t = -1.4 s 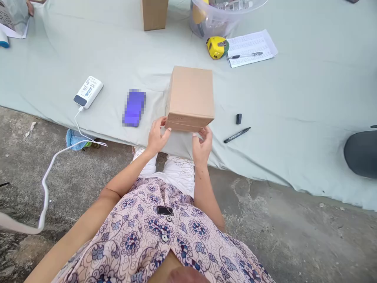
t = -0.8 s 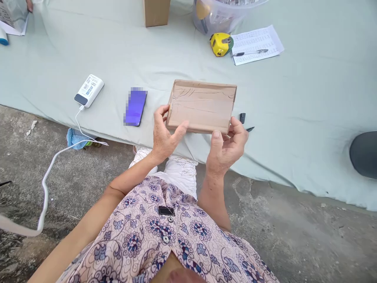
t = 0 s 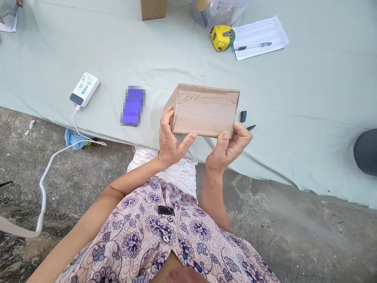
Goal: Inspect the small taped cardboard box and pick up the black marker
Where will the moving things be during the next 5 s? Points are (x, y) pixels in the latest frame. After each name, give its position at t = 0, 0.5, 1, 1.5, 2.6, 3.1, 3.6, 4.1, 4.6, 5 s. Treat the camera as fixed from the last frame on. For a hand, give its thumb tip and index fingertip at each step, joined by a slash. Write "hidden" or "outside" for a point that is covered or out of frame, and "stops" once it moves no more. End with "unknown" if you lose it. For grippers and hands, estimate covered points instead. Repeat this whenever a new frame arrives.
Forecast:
small taped cardboard box: (204, 111) (204, 129) (202, 134) (202, 133) (199, 138) (200, 134) (196, 135) (201, 136) (197, 135) (196, 137)
left hand: (196, 134)/(175, 109) (191, 159)/(173, 135) (191, 160)/(171, 136) (190, 162)/(171, 138) (185, 172)/(171, 150) (140, 131)/(133, 122) unknown
right hand: (226, 134)/(231, 123) (223, 147)/(231, 131) (222, 147)/(226, 132) (224, 148)/(225, 134) (223, 151)/(223, 142) (225, 141)/(222, 140) (223, 139)/(222, 136) (225, 143)/(223, 142) (220, 144)/(221, 141) (218, 145)/(220, 141)

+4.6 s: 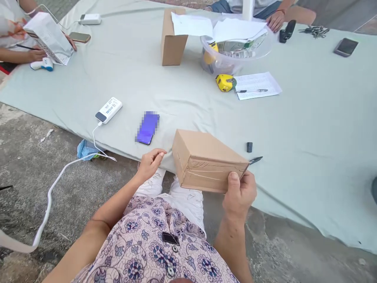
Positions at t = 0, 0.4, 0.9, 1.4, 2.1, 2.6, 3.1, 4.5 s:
small taped cardboard box: (207, 160) (206, 162) (205, 163) (209, 165) (208, 162) (208, 163) (200, 150) (205, 133)
left hand: (163, 152)/(168, 154) (168, 165)/(169, 160) (180, 178)/(179, 157) (191, 182)/(182, 155) (169, 142)/(164, 133) (188, 173)/(180, 145) (197, 178)/(174, 150) (194, 171)/(178, 147)
right hand: (230, 171)/(231, 169) (229, 172)/(230, 168) (228, 177)/(230, 170) (230, 178)/(233, 173) (233, 176)/(234, 173) (227, 177)/(232, 171) (208, 179)/(221, 169) (215, 172)/(215, 164)

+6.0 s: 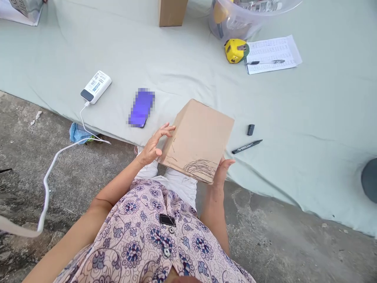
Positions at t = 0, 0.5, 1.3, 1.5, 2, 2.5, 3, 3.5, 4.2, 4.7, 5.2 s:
small taped cardboard box: (198, 141) (211, 148) (208, 142) (202, 135) (206, 127) (206, 118) (207, 112) (199, 116) (200, 118) (196, 116) (191, 114)
left hand: (158, 155)/(171, 138) (169, 165)/(173, 121) unknown
right hand: (234, 151)/(213, 141) (254, 175)/(228, 145) (242, 182)/(229, 143) (222, 170)/(226, 141) (232, 168)/(224, 145) (218, 156)/(219, 147) (207, 154)/(214, 142) (201, 145)/(206, 139) (197, 150)/(205, 142) (200, 146)/(205, 139) (199, 146)/(205, 138)

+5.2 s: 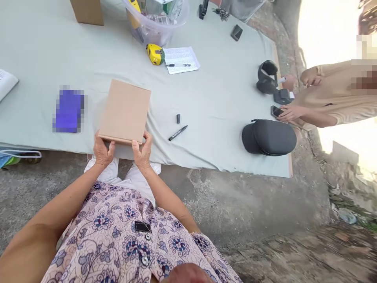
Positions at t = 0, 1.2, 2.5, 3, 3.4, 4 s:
small taped cardboard box: (125, 112) (127, 116) (127, 116) (130, 112) (133, 113) (129, 109)
left hand: (115, 141)/(103, 130) (101, 174)/(104, 173) (108, 130)/(102, 116) (128, 138)/(114, 109) (127, 138)/(117, 114) (124, 133)/(113, 111)
right hand: (134, 141)/(142, 133) (136, 138)/(143, 133) (137, 138)/(144, 133) (139, 142)/(145, 135) (141, 145)/(146, 137) (124, 136)/(150, 123)

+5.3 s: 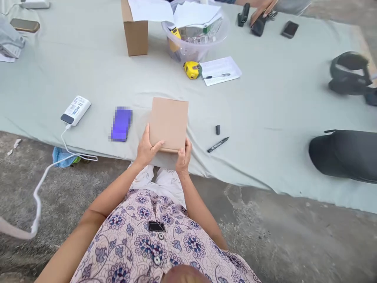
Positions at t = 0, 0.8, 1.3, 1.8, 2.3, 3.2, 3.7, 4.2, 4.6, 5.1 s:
small taped cardboard box: (168, 125) (162, 125) (168, 128) (168, 123) (171, 139) (177, 114) stops
left hand: (162, 142)/(146, 125) (157, 144)/(147, 127) (157, 151)/(147, 130) (157, 144)/(148, 128) (158, 161)/(148, 138) (152, 143)/(150, 127) (151, 142)/(149, 128) (151, 143)/(152, 130) stops

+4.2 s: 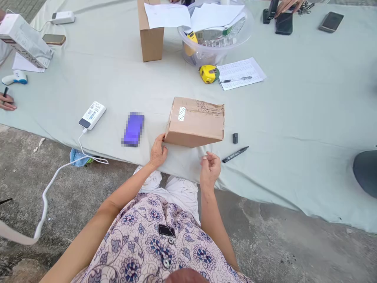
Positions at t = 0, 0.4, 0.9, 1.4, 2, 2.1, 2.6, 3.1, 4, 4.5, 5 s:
left hand: (163, 148)/(165, 134) (163, 148)/(165, 134) (163, 148)/(165, 134) (164, 148)/(165, 134) (157, 145)/(143, 129) (158, 144)/(145, 128) (165, 124)/(154, 113) (156, 150)/(147, 133) (155, 156)/(149, 144) (135, 148)/(125, 140) (168, 157)/(145, 123)
right hand: (204, 157)/(206, 153) (191, 155)/(196, 146) (192, 157)/(193, 149) (192, 158)/(193, 149) (192, 158)/(195, 149) (192, 158)/(196, 149) (248, 109)/(251, 106) (244, 134)/(234, 133) (185, 165)/(183, 159) (189, 164)/(187, 161) (198, 162)/(189, 152)

